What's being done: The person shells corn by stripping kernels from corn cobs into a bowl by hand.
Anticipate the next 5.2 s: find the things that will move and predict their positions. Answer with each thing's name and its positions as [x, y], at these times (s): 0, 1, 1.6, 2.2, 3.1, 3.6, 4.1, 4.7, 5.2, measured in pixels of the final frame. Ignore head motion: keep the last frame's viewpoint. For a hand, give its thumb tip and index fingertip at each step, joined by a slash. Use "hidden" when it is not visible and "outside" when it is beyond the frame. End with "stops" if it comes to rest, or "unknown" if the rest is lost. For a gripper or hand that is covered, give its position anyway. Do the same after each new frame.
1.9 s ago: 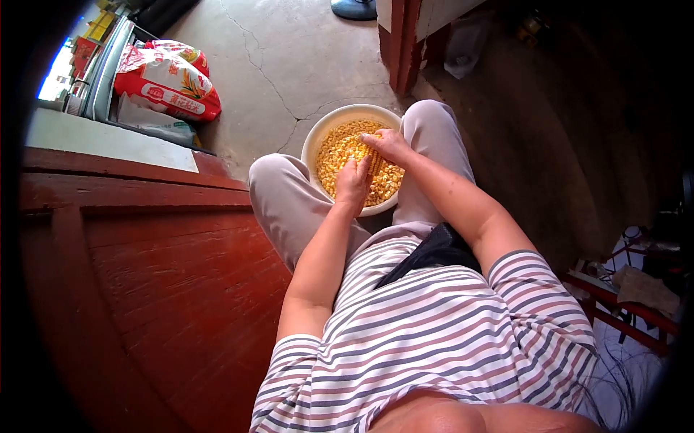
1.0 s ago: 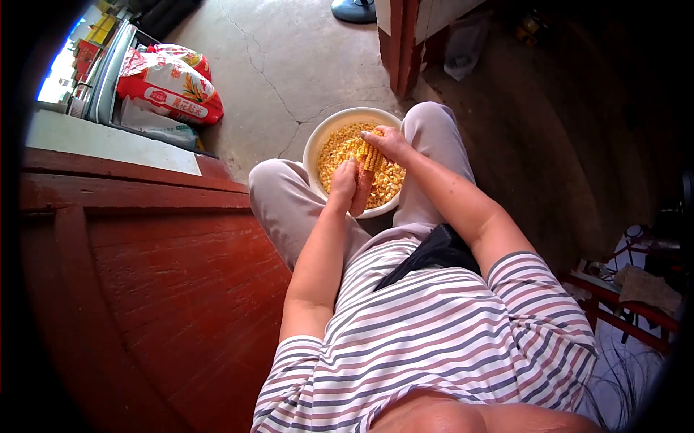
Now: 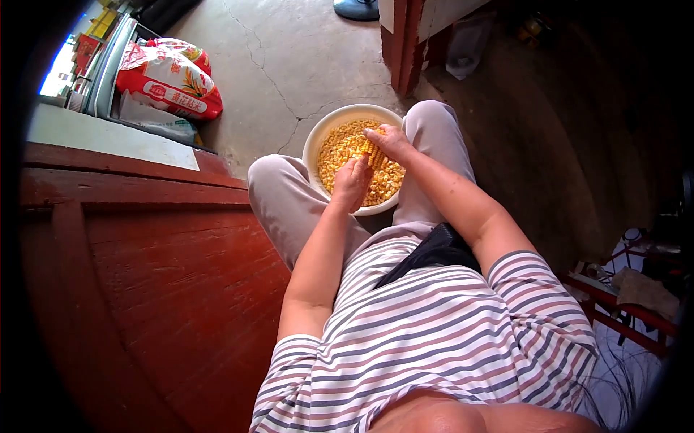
right hand: [364, 133]/[378, 129] [363, 137]/[376, 134] [365, 135]/[378, 137] [363, 132]/[369, 140] [363, 135]/[371, 140] [364, 138]/[375, 139] [362, 142]/[373, 146] [365, 134]/[374, 146] [357, 143]/[367, 141]

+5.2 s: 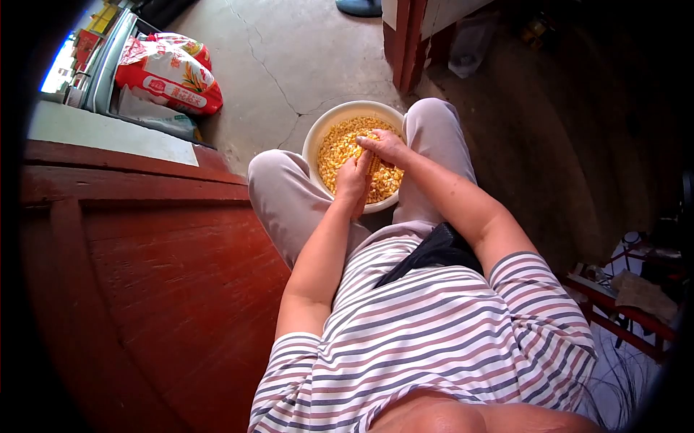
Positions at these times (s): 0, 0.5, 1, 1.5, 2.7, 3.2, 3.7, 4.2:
left hand: [367, 152]/[369, 168] [359, 153]/[365, 158] [355, 152]/[367, 160] [365, 152]/[372, 161] [370, 157]/[367, 160] [358, 149]/[364, 154] [373, 156]/[359, 153] [365, 154]/[367, 153]
right hand: [358, 140]/[368, 138] [361, 134]/[368, 140] [361, 134]/[368, 143] [360, 138]/[373, 140] [362, 137]/[372, 142] [361, 136]/[372, 148] stops

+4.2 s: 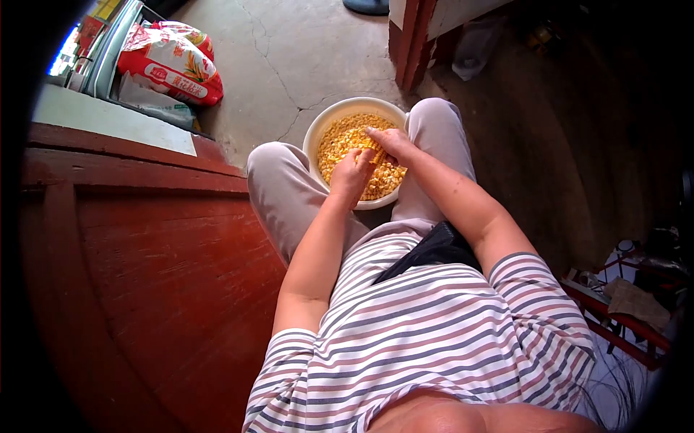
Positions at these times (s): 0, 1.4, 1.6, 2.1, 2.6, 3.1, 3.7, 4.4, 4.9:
right hand: [369, 130]/[375, 148] [364, 127]/[370, 135] [362, 129]/[371, 132] [364, 131]/[372, 136] [363, 131]/[367, 145] stops

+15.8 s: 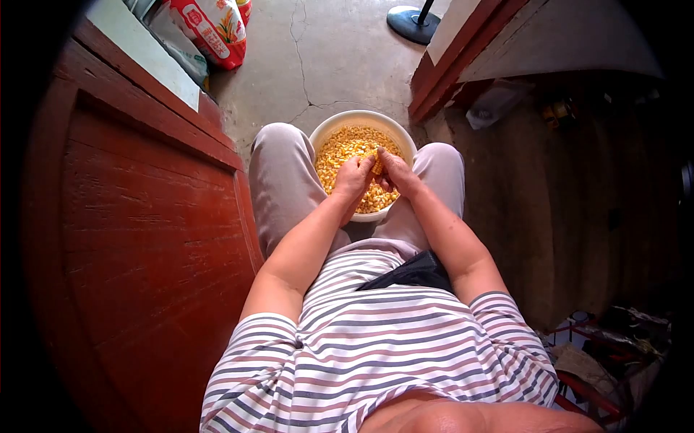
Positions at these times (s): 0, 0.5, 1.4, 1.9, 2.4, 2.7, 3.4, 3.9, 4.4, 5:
left hand: [372, 157]/[368, 169] [369, 149]/[372, 162] [367, 149]/[366, 163] [363, 149]/[369, 160] [365, 152]/[369, 153] [368, 152]/[367, 149] [370, 165]/[363, 149] [380, 170]/[371, 150] [378, 169]/[369, 147] [372, 161]/[366, 144]
right hand: [382, 148]/[372, 166] [383, 147]/[371, 163] [372, 160]/[367, 166] [375, 158]/[372, 168] [373, 155]/[378, 157] [373, 154]/[378, 155] [378, 146]/[376, 155] [378, 148]/[380, 152] [378, 140]/[374, 153] [388, 138]/[374, 150]

